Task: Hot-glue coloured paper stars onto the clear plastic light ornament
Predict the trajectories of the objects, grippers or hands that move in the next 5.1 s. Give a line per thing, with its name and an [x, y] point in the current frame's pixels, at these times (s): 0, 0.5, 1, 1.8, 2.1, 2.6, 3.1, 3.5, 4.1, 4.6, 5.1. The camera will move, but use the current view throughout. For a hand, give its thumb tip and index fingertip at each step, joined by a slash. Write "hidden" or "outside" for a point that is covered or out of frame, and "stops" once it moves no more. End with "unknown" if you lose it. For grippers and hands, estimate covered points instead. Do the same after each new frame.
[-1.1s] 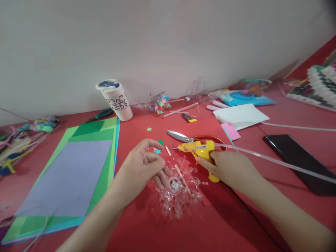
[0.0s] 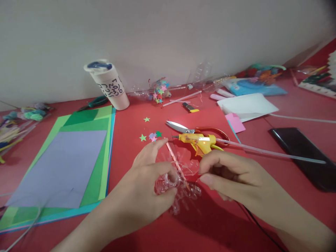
red paper star: [193, 175] [189, 172] [189, 183] [193, 190] [192, 182] [181, 184] [186, 183] [192, 175] [188, 175] [189, 185] [185, 185]
clear plastic light ornament: [176, 182] [176, 184] [176, 187] [175, 185] [175, 183] [174, 189] [173, 190] [175, 191] [175, 195] [177, 198] [174, 205]
left hand: [167, 186]/[175, 186] [174, 181]/[177, 186] [179, 186]/[178, 188] [170, 187]/[174, 187] [165, 189]/[172, 185] [171, 187]/[172, 188] [175, 184]/[177, 188] [173, 183]/[178, 185] [178, 183]/[178, 187] [178, 186]/[182, 188] [178, 189]/[180, 191]
right hand: [198, 175]/[204, 182] [194, 168]/[199, 175] [192, 175]/[199, 184] [201, 182]/[204, 192] [199, 177]/[202, 185] [184, 179]/[191, 189] [185, 177]/[187, 181] [191, 170]/[194, 173] [188, 174]/[194, 177] [186, 183]/[189, 185] [182, 185]/[186, 192]

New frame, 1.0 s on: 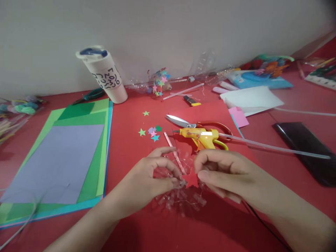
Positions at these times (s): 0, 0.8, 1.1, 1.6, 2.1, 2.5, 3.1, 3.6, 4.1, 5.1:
red paper star: [192, 179] [196, 187] [195, 178] [183, 180] [187, 179] [195, 171] [190, 170] [191, 180] [186, 180] [183, 180]
clear plastic light ornament: [177, 183] [176, 181] [176, 178] [175, 185] [175, 185] [177, 187] [177, 190] [179, 193] [176, 200] [177, 200]
left hand: [181, 182]/[179, 184] [170, 183]/[175, 183] [166, 185]/[172, 181] [172, 183]/[173, 184] [176, 180]/[179, 184] [174, 179]/[179, 181] [179, 179]/[179, 183] [179, 182]/[183, 184] [180, 185]/[182, 187] [176, 186]/[176, 188]
right hand: [195, 171]/[202, 180] [205, 178]/[208, 189] [203, 173]/[206, 181] [186, 174]/[193, 185] [186, 173]/[188, 177] [194, 165]/[197, 169] [190, 169]/[196, 172] [188, 178]/[191, 181] [184, 181]/[188, 188] [183, 179]/[193, 185]

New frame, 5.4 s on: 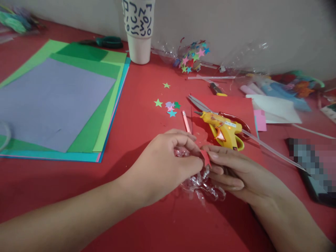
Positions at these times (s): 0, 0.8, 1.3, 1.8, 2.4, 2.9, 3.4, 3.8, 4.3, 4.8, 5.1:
red paper star: [205, 157] [203, 157] [201, 158] [201, 156] [199, 160] [194, 155] [197, 152] [198, 168] [197, 164] [193, 153] [196, 143]
clear plastic light ornament: [197, 176] [199, 177] [202, 174] [203, 171] [202, 172] [199, 170] [200, 171] [200, 177] [202, 178] [200, 174] [197, 160]
left hand: [200, 161]/[201, 162] [199, 160]/[197, 161] [197, 160]/[198, 161] [199, 157]/[199, 158] [196, 153]/[195, 159] [190, 158]/[195, 158] [193, 151]/[201, 154] [173, 124]/[175, 126] [170, 131]/[172, 138] [180, 176]/[165, 129] [170, 181]/[172, 129]
right hand: [204, 153]/[214, 165] [205, 153]/[211, 164] [204, 153]/[209, 166] [205, 161]/[197, 158] [215, 163]/[204, 148] [220, 166]/[212, 167] [220, 169]/[212, 168] [222, 168]/[215, 167] [223, 155]/[211, 154] [228, 151]/[217, 160] [223, 154]/[216, 160]

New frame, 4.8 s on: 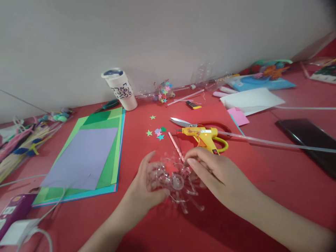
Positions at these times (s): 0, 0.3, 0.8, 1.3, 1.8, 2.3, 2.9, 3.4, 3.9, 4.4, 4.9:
red paper star: [170, 167] [167, 160] [163, 155] hidden hidden hidden hidden [176, 121] [180, 122] [179, 127] hidden
clear plastic light ornament: [177, 182] [171, 172] [170, 163] [156, 109] [172, 127] [188, 139] [180, 135] [179, 129] [173, 123] [170, 125] [172, 128]
left hand: [169, 187]/[155, 154] [159, 193]/[156, 153] [170, 174]/[162, 144] [152, 118]/[154, 107] [168, 131]/[175, 124] [175, 140]/[185, 133] [174, 139]/[176, 124] [178, 142]/[173, 123] [177, 138]/[167, 121] [177, 133]/[168, 122] [177, 134]/[169, 122]
right hand: [190, 160]/[190, 167] [189, 162]/[189, 168] [189, 161]/[188, 159] [190, 128]/[181, 117] [209, 111]/[199, 117] [212, 115]/[196, 125] [202, 120]/[192, 117] [199, 120]/[190, 126] [184, 132]/[180, 131] [184, 130]/[178, 130] [190, 111]/[184, 123]

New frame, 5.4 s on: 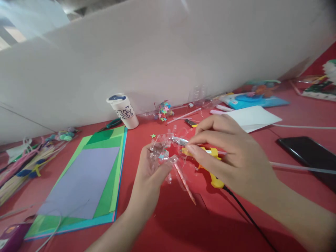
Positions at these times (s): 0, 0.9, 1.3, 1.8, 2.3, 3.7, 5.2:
clear plastic light ornament: [168, 155] [175, 165] [170, 154] [167, 149] [168, 148] [169, 152] [172, 157]
left hand: [173, 156]/[164, 148] [169, 159]/[163, 159] [172, 160]/[177, 165] [166, 163]/[176, 162] [168, 169]/[176, 164] [169, 168]/[175, 173] [164, 179]/[180, 182]
right hand: [192, 144]/[190, 151] [187, 145]/[192, 151] [193, 138]/[199, 145] [189, 155]/[190, 161] [190, 154]/[191, 161] [196, 157]/[193, 159] [194, 178]/[185, 178]

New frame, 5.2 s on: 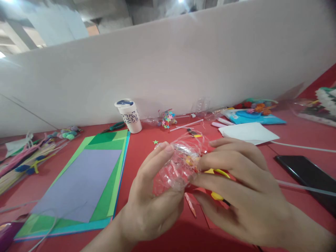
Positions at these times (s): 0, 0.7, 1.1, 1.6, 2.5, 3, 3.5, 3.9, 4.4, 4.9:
red paper star: hidden hidden [191, 185] [185, 177] [176, 177] [174, 176] [171, 175] [169, 174] hidden hidden
clear plastic light ornament: [180, 165] [181, 164] [180, 159] [184, 188] [168, 184] [168, 186] [165, 184] [166, 186] [165, 182] [163, 179]
left hand: [170, 185]/[187, 189] [170, 185]/[188, 191] [181, 184]/[191, 184] [184, 182]/[186, 186] [165, 179]/[165, 167] [169, 182]/[165, 169] [170, 184]/[163, 170] [161, 177]/[163, 168] [157, 172]/[160, 169] [154, 171]/[157, 167]
right hand: [200, 186]/[192, 185] [198, 185]/[198, 192] [201, 183]/[201, 191] [194, 178]/[194, 183] [184, 173]/[178, 178] [181, 172]/[176, 178] [185, 168]/[176, 170] [185, 167]/[178, 170] [184, 165]/[188, 176] [181, 185]/[184, 194]

